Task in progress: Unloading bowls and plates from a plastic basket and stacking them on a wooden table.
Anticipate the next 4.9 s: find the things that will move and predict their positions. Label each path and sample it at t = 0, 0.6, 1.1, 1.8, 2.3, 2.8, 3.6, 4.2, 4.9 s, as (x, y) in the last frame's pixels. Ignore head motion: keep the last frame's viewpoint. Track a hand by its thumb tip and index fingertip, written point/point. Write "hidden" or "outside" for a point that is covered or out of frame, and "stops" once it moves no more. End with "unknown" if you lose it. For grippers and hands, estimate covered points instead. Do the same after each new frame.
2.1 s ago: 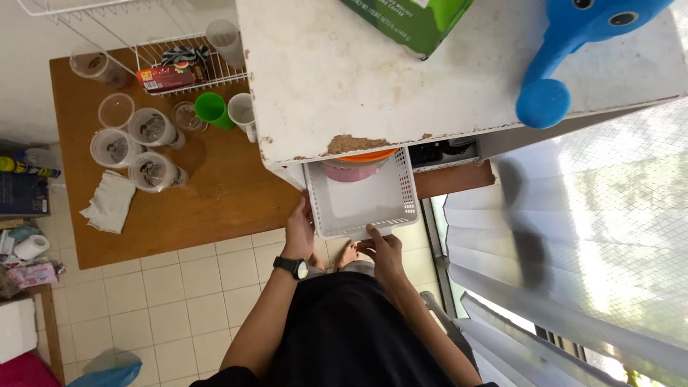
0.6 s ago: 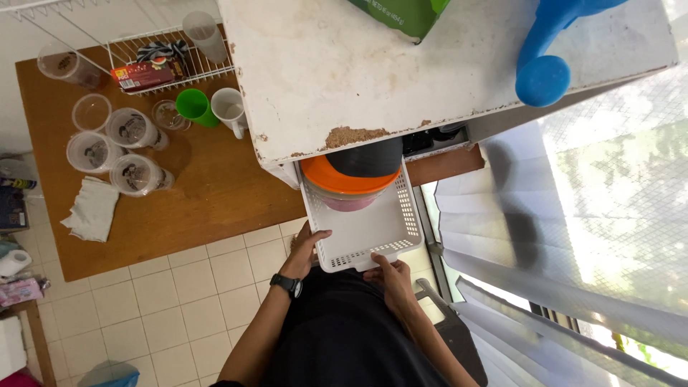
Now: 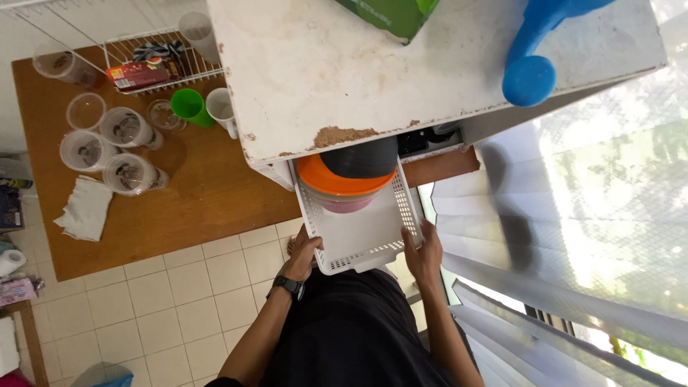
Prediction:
white plastic basket: (358, 212) (360, 220) (362, 227) (362, 230) (360, 232) (360, 231) (361, 231) (360, 229) (351, 212)
black square bowl: (360, 158) (362, 165) (364, 172) (363, 177) (364, 174) (366, 174) (380, 176) (412, 180) (412, 202)
black square bowl: hidden hidden hidden hidden hidden hidden hidden (348, 175) (363, 160)
orange plate: (344, 177) (346, 185) (349, 190) (347, 194) (342, 197) (342, 197) (339, 197) (344, 195) (344, 173)
left hand: (323, 247)/(312, 215) (337, 239)/(329, 241) (328, 268)/(314, 237) (329, 268)/(313, 238) (327, 271)/(312, 241) (327, 270)/(318, 243) (329, 270)/(313, 239) (328, 267)/(314, 238) (319, 245)/(312, 212)
right hand: (401, 229)/(418, 223) (415, 226)/(418, 226) (419, 232)/(421, 234) (366, 203)/(408, 175) (340, 188)/(399, 149) (338, 196)/(389, 152) (359, 200)/(419, 166) (384, 217)/(457, 181) (390, 239)/(456, 202)

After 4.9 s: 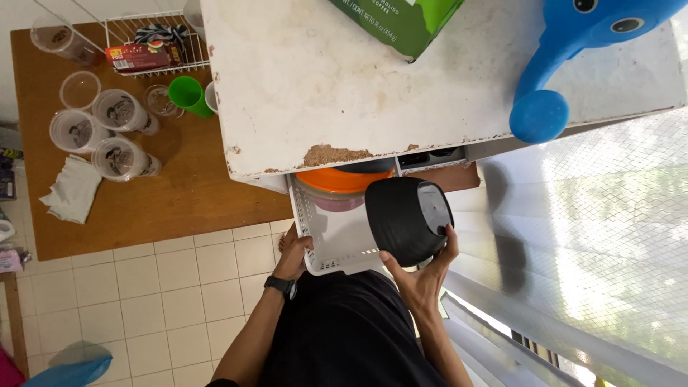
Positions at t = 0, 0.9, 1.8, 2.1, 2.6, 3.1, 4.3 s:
white plastic basket: (346, 218) (334, 203) (349, 202) stops
black square bowl: (409, 219) (383, 223) (335, 257) (256, 271) (148, 241) (97, 236) (96, 213)
white cloth: (72, 190) (72, 190) (72, 190) (72, 190) (72, 190) (72, 190) (29, 216)
left hand: (310, 249)/(306, 214) (309, 222)/(306, 195) (290, 247)/(271, 216) (221, 272)/(231, 246) (113, 263)/(126, 264) (80, 263)/(86, 258) (74, 243)/(83, 241)
right hand: (381, 256)/(454, 224) (362, 262)/(427, 221) (344, 312)/(383, 237) (279, 308)/(295, 236) (176, 237)/(188, 217) (35, 221)/(46, 213) (1, 240)/outside

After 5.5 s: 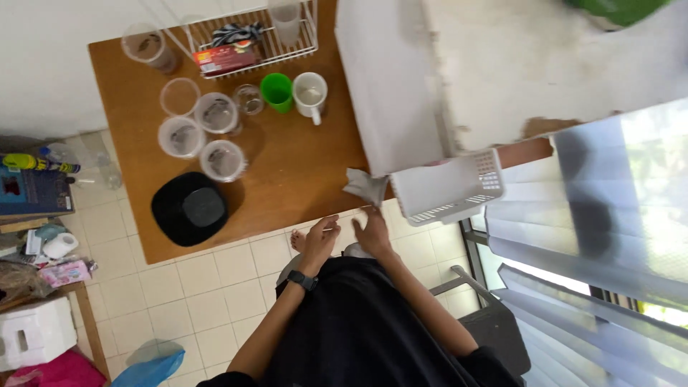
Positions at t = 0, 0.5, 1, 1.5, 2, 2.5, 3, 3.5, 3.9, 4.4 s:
white plastic basket: (446, 186) (446, 177) (449, 176) (446, 188) (443, 198) (442, 198) (443, 206) (447, 210) (439, 213) (440, 212)
black square bowl: hidden hidden hidden (467, 136) (459, 150) (460, 150) (455, 157) (457, 159) (490, 156) (485, 156)
orange plate: hidden (463, 143) (465, 137) (456, 149) (446, 163) (442, 162) (439, 171) (441, 177) (426, 179) (425, 180)
left hand: (339, 228)/(337, 215) (416, 197)/(388, 188) (408, 186)/(384, 175) (405, 190)/(381, 175) (402, 225)/(384, 194) (392, 230)/(383, 201) (397, 241)/(387, 210) (400, 246)/(387, 214) stops
right hand: (354, 219)/(361, 207) (499, 198)/(526, 194) (473, 202)/(476, 209) (471, 224)/(484, 232) (475, 231)/(476, 241) (514, 202)/(530, 191) (510, 200)/(513, 201) (514, 201)/(519, 195) (469, 169)/(521, 144) (458, 171)/(518, 134)

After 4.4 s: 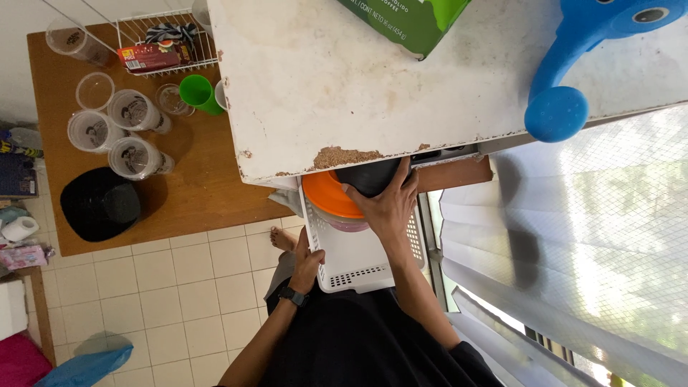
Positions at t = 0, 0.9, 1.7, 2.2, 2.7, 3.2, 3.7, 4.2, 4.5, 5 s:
white plastic basket: (361, 229) (359, 224) (353, 208) (351, 209) (347, 204) (355, 203) stops
black square bowl: (372, 176) (412, 189) (419, 211) (409, 212) (402, 221) (368, 231) (312, 237) (230, 241) (158, 230) (94, 208)
orange plate: (343, 195) (347, 184) (355, 175) (360, 169) (356, 163) (349, 166) stops
left hand: (318, 260)/(309, 223) (315, 247)/(309, 211) (311, 221)/(305, 194) (313, 219)/(306, 196) (322, 215)/(306, 199) (305, 232)/(291, 213) (258, 245)/(258, 227) (181, 264)/(202, 267) (105, 274)/(119, 260) (63, 249)/(56, 245)
right hand: (341, 190)/(409, 157) (389, 216)/(467, 178) (412, 253)/(473, 207) (403, 257)/(463, 207) (400, 279)/(458, 211) (409, 285)/(408, 221) (363, 272)/(355, 212) (255, 253)/(261, 219) (172, 230)/(183, 208) (104, 211)/(120, 199)

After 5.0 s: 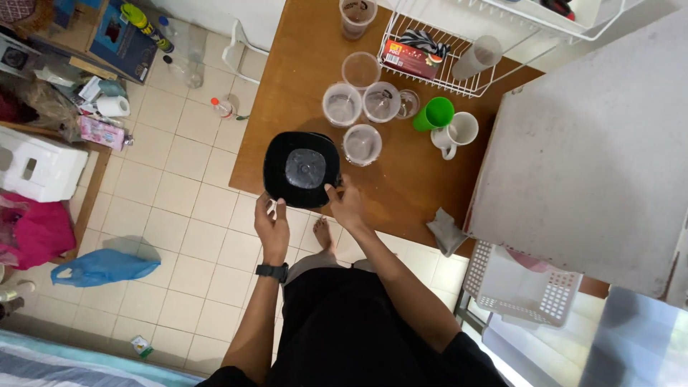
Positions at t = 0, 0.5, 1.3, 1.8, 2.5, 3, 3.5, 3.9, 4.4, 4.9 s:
white plastic basket: (522, 284) (522, 284) (522, 284) (532, 279) (535, 288) (523, 290) (500, 284) (501, 285) (505, 286) (489, 280)
orange plate: (587, 268) (587, 268) (587, 268) (593, 265) (594, 270) (576, 271) (544, 258) (627, 292) (629, 292) (623, 290)
left hand: (280, 200)/(272, 191) (288, 194)/(271, 187) (438, 266)/(441, 255) (520, 288)/(486, 257) (534, 281)/(505, 249) (506, 302)/(486, 268) (471, 294)/(465, 263) (472, 294)/(465, 262) (475, 294)/(467, 262) (451, 288)/(447, 258)
right hand: (326, 183)/(333, 175) (331, 193)/(344, 174) (477, 299)/(477, 285) (550, 329)/(536, 329) (538, 329)/(534, 330) (537, 334)/(528, 337) (594, 337)/(594, 331) (602, 311)/(606, 301) (602, 306)/(605, 300) (597, 302)/(599, 303)

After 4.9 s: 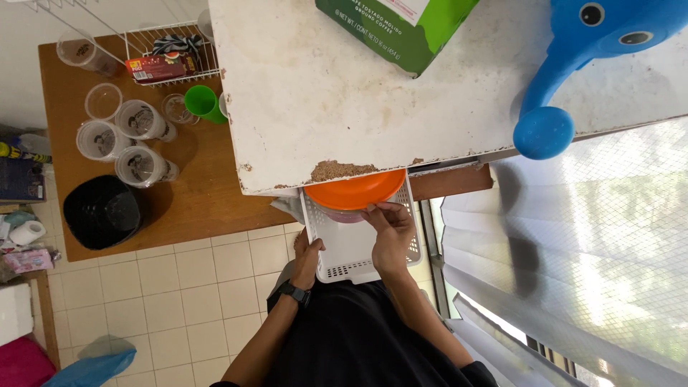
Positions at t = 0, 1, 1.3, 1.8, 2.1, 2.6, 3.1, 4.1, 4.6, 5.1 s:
orange plate: (355, 185) (364, 189) (363, 189) (364, 192) (370, 201) (343, 253) (173, 287) (189, 200) (186, 193) (196, 192)
left hand: (319, 252)/(308, 225) (315, 244)/(313, 220) (316, 236)/(312, 211) (321, 227)/(308, 203) (317, 229)/(301, 208) (269, 242)/(292, 230) (146, 274)/(171, 255) (172, 232)/(172, 223) (169, 229)/(166, 215) (212, 244)/(216, 230)
right hand: (370, 205)/(376, 205) (383, 221)/(393, 212) (383, 220)/(391, 210) (385, 222)/(392, 212) (400, 236)/(406, 221) (399, 298)/(398, 276) (234, 292)/(221, 300) (233, 212)/(245, 196) (228, 214)/(244, 197) (264, 238)/(260, 231)

